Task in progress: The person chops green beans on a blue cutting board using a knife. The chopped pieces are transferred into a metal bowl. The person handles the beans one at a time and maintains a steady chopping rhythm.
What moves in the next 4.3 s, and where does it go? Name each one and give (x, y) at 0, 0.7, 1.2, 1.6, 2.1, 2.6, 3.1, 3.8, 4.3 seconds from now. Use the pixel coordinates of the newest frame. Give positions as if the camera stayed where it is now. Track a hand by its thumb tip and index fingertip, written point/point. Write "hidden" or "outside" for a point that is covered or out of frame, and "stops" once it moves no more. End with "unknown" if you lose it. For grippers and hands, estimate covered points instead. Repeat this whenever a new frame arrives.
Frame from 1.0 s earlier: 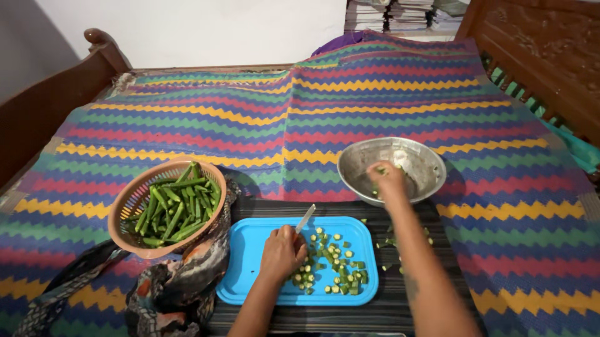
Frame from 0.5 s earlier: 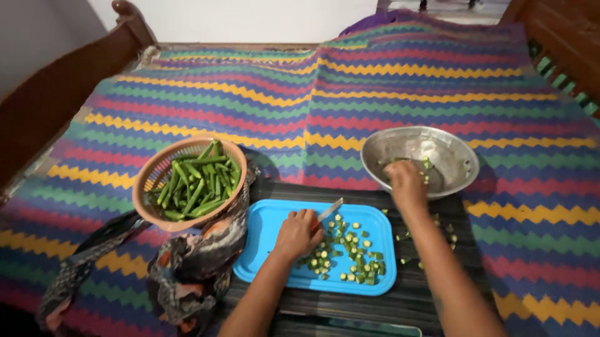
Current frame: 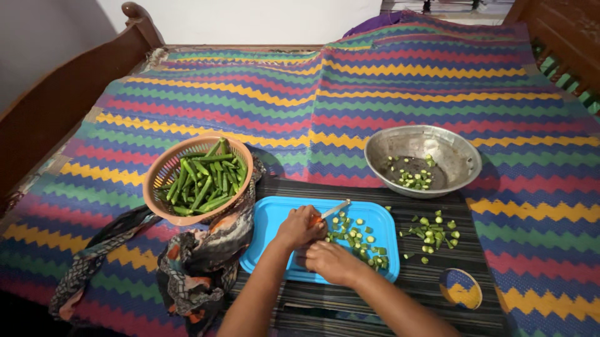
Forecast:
handful of chopped green pieces: (328, 257) (351, 241) (353, 226) (382, 189) (418, 163) (415, 170) stops
handful of chopped green pieces: hidden hidden (341, 222) (341, 222) (341, 222) (341, 222) (350, 235) (352, 243) (359, 225)
right hand: (312, 268)/(307, 267) (333, 253)/(336, 230) (346, 231)/(346, 221) (371, 190)/(373, 186) (414, 151)/(414, 151) (361, 202)/(361, 201) (337, 238)/(340, 233) (342, 245)/(346, 236) (350, 219)/(352, 222)

